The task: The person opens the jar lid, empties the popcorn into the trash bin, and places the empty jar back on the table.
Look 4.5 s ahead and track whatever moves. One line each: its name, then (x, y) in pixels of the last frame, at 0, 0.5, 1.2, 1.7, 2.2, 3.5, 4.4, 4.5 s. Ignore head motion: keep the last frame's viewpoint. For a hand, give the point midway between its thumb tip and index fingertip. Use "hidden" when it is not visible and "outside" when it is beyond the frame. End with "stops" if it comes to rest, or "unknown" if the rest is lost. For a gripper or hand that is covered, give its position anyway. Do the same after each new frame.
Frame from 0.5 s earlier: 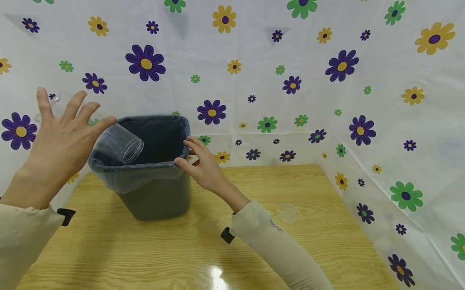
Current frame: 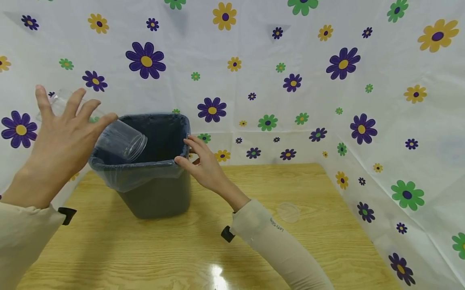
clear plastic jar: (102, 130) (107, 130) (88, 116) (73, 125) (93, 161) (165, 225) (177, 229) (178, 230)
left hand: (105, 126) (107, 131) (88, 124) (79, 135) (107, 171) (169, 226) (181, 229) (181, 230)

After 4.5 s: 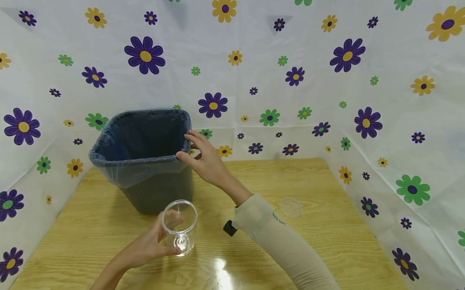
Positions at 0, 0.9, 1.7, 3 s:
clear plastic jar: (180, 228) (183, 237) stops
left hand: (184, 227) (187, 233) (184, 237) (97, 189)
right hand: (185, 145) (186, 145) (187, 144) (244, 153)

